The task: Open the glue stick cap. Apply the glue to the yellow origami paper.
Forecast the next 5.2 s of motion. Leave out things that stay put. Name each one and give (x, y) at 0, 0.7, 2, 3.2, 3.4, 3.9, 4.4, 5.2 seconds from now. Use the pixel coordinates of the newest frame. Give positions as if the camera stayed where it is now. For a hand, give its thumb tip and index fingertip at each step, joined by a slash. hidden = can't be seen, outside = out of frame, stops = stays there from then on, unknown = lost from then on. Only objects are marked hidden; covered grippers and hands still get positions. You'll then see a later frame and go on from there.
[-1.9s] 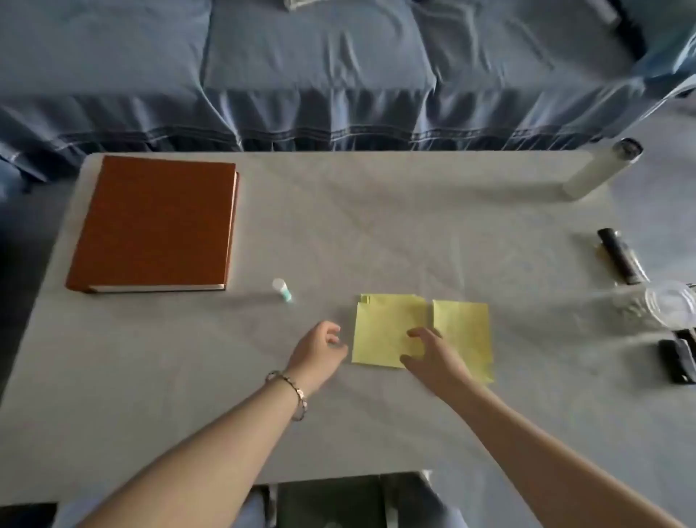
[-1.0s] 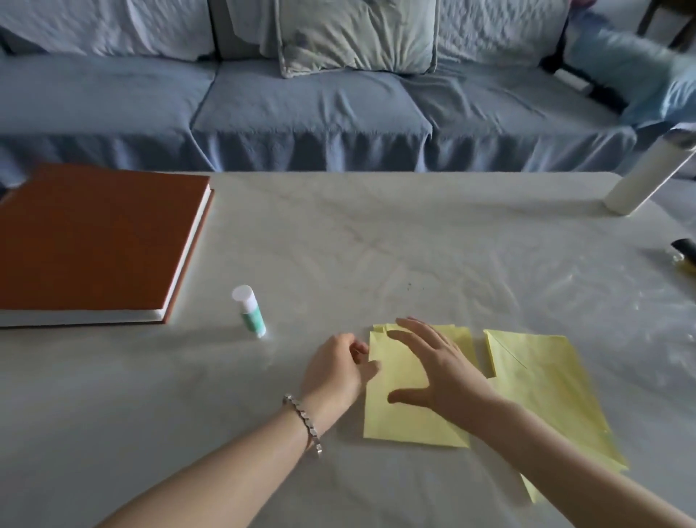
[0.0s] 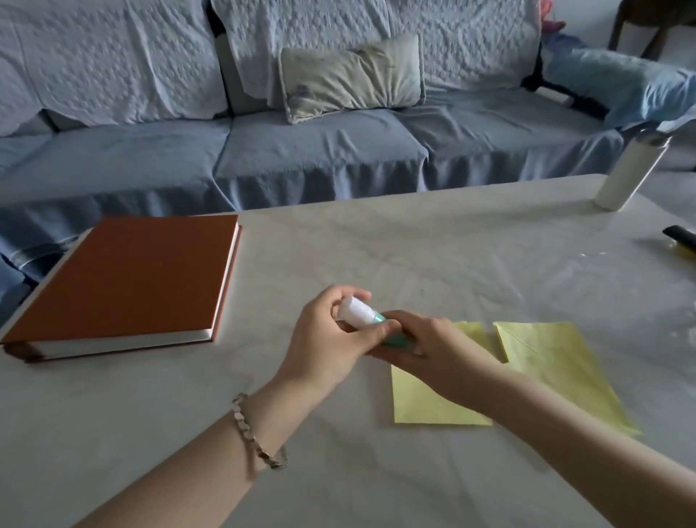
green and white glue stick: (389, 331) (454, 348) (445, 334) (450, 345) (453, 346) (477, 350) (502, 357) (469, 406)
small white cap: (351, 310) (316, 372) (312, 378) stops
creased yellow origami sheet: (435, 394) (435, 394) (435, 394) (435, 394) (435, 394) (435, 394) (436, 373) (435, 475)
left hand: (394, 320)/(374, 301) (325, 375)/(321, 365) (415, 348)/(441, 374) (426, 359)/(432, 354) (446, 369)/(436, 357) (469, 400)/(468, 375) (404, 391)/(375, 368) (406, 513)/(395, 459)
right hand: (365, 344)/(363, 325) (441, 352)/(430, 341) (442, 340)/(423, 331) (432, 335)/(433, 345) (434, 339)/(441, 345) (456, 344)/(460, 357) (493, 361)/(504, 391) (446, 415)/(448, 400)

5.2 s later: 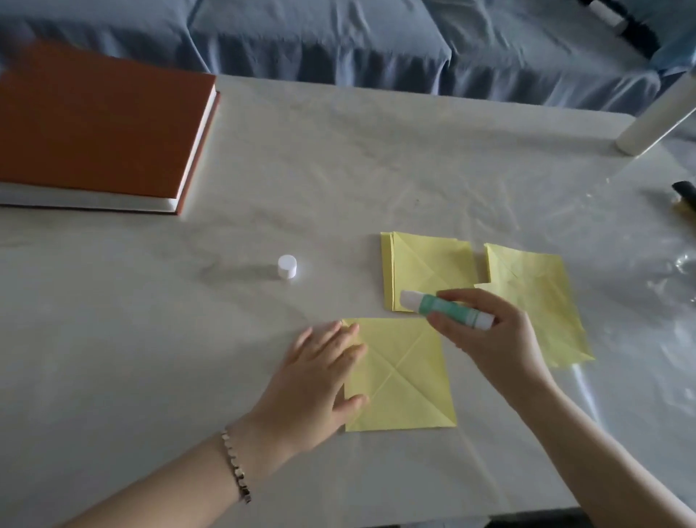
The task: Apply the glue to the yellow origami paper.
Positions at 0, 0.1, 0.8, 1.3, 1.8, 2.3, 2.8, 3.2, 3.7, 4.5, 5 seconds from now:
green and white glue stick: (448, 310) (439, 314) (375, 333) (368, 327) (375, 344) (383, 341) (393, 345) (389, 330) (406, 343) (391, 333) (459, 341)
creased yellow origami sheet: (396, 371) (397, 376) (392, 387) stops
left hand: (364, 396)/(361, 351) (365, 401)/(364, 355) (356, 410)/(345, 365) (358, 410)/(345, 364) (360, 409)/(346, 363) (366, 411)/(343, 365) (368, 404)/(350, 366) (369, 403)/(363, 358) (368, 401)/(363, 361) (369, 401)/(361, 360) (366, 401)/(360, 367)
right hand: (425, 315)/(430, 300) (417, 317)/(423, 302) (357, 338)/(362, 328) (348, 336)/(351, 323) (353, 351)/(358, 342) (362, 347)/(366, 339) (369, 351)/(376, 344) (365, 340)/(371, 333) (381, 351)/(390, 345) (368, 341)/(374, 335) (432, 345)/(437, 342)

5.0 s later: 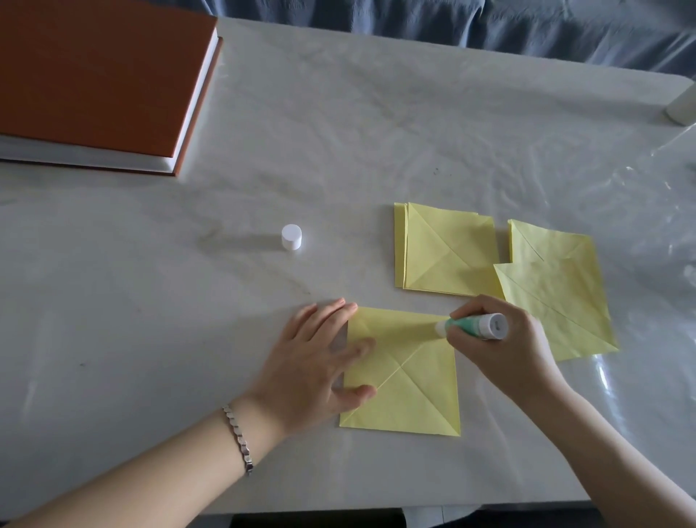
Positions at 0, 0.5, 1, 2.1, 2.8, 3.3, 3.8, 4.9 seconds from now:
green and white glue stick: (474, 327) (445, 319) (446, 316) (463, 321) (426, 338) (514, 341) (397, 325) (372, 356)
left hand: (370, 382)/(365, 346) (370, 382)/(362, 347) (370, 384)/(365, 342) (369, 383)/(362, 344) (368, 384)/(366, 344) (356, 369)/(367, 340) (359, 375)/(350, 315) (360, 393)/(344, 312)
right hand: (445, 329)/(450, 326) (422, 324)/(427, 319) (413, 321)/(419, 315) (435, 319)/(441, 313) (398, 341)/(407, 336) (477, 340)/(482, 335) (373, 333)/(382, 326) (345, 366)/(375, 355)

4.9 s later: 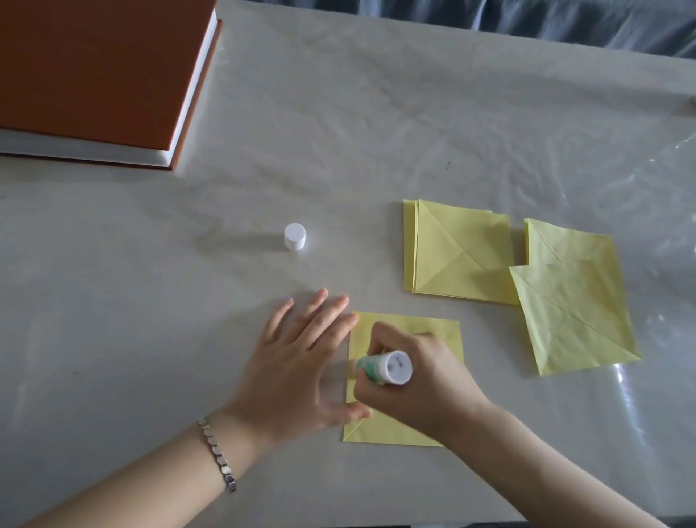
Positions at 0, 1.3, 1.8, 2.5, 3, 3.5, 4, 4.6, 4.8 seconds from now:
green and white glue stick: (382, 368) (401, 339) (411, 337) (444, 342) (419, 373) (457, 356) (450, 372) (467, 375) (457, 382)
creased yellow origami sheet: (403, 386) (403, 386) (403, 386) (403, 386) (393, 399) (435, 389) (429, 386) (411, 383) (396, 383)
left hand: (368, 404)/(351, 316) (372, 408)/(352, 317) (372, 411)/(352, 319) (411, 407)/(394, 300) (407, 415)/(381, 316) (428, 318)/(415, 286) (401, 328)/(412, 328) (354, 361)/(356, 367) (344, 365)/(350, 339)
right hand: (353, 379)/(384, 367) (374, 348)/(399, 337) (383, 344)/(411, 337) (414, 347)/(436, 347) (389, 379)/(415, 373) (432, 373)/(439, 346) (428, 390)/(425, 349) (438, 373)/(458, 376) (424, 376)/(446, 383)

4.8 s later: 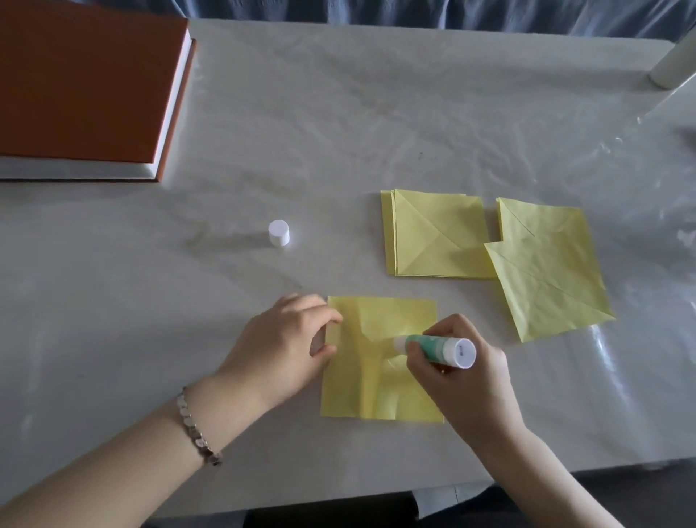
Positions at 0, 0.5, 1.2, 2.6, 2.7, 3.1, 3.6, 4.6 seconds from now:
green and white glue stick: (437, 349) (444, 334) (379, 367) (387, 354) (416, 346) (434, 332) (397, 335) (421, 322)
creased yellow origami sheet: (382, 356) (365, 365) (370, 359) stops
left hand: (334, 347)/(338, 323) (339, 384)/(353, 305) (334, 398)/(334, 304) (334, 400)/(334, 298) (333, 400)/(336, 297) (332, 399)/(331, 307) stops
right hand: (407, 348)/(428, 351) (417, 336)/(434, 335) (350, 371)/(363, 358) (357, 353)/(373, 354) (381, 346)/(403, 349) (400, 324)/(417, 329) (366, 336)/(385, 337) (388, 323)/(406, 324)

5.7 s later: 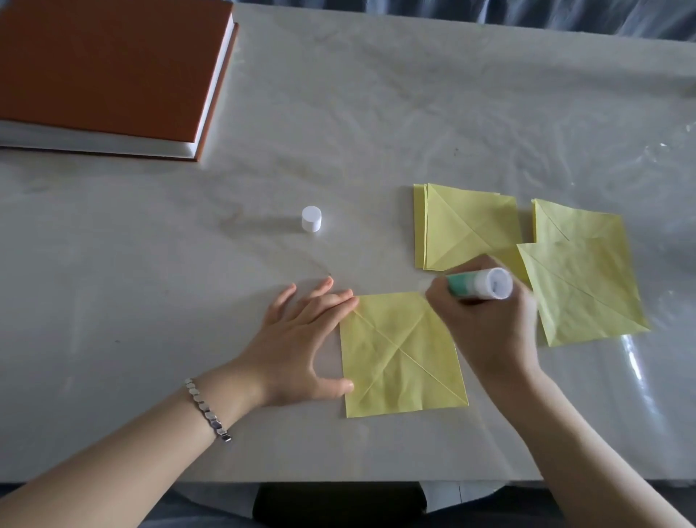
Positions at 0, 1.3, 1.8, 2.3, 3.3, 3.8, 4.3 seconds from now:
green and white glue stick: (474, 285) (389, 294) (514, 295) (460, 293) (484, 305) (474, 304) (489, 368)
left hand: (356, 384)/(362, 290) (358, 384)/(354, 278) (356, 388)/(364, 284) (373, 298)/(416, 293) (419, 341)/(408, 305) (389, 333)/(398, 313) (398, 325)/(418, 286)
right hand: (433, 282)/(451, 290) (358, 288)/(384, 297) (475, 288)/(488, 294) (432, 299)/(437, 291) (455, 316)/(457, 304) (447, 315)/(451, 305) (463, 388)/(460, 371)

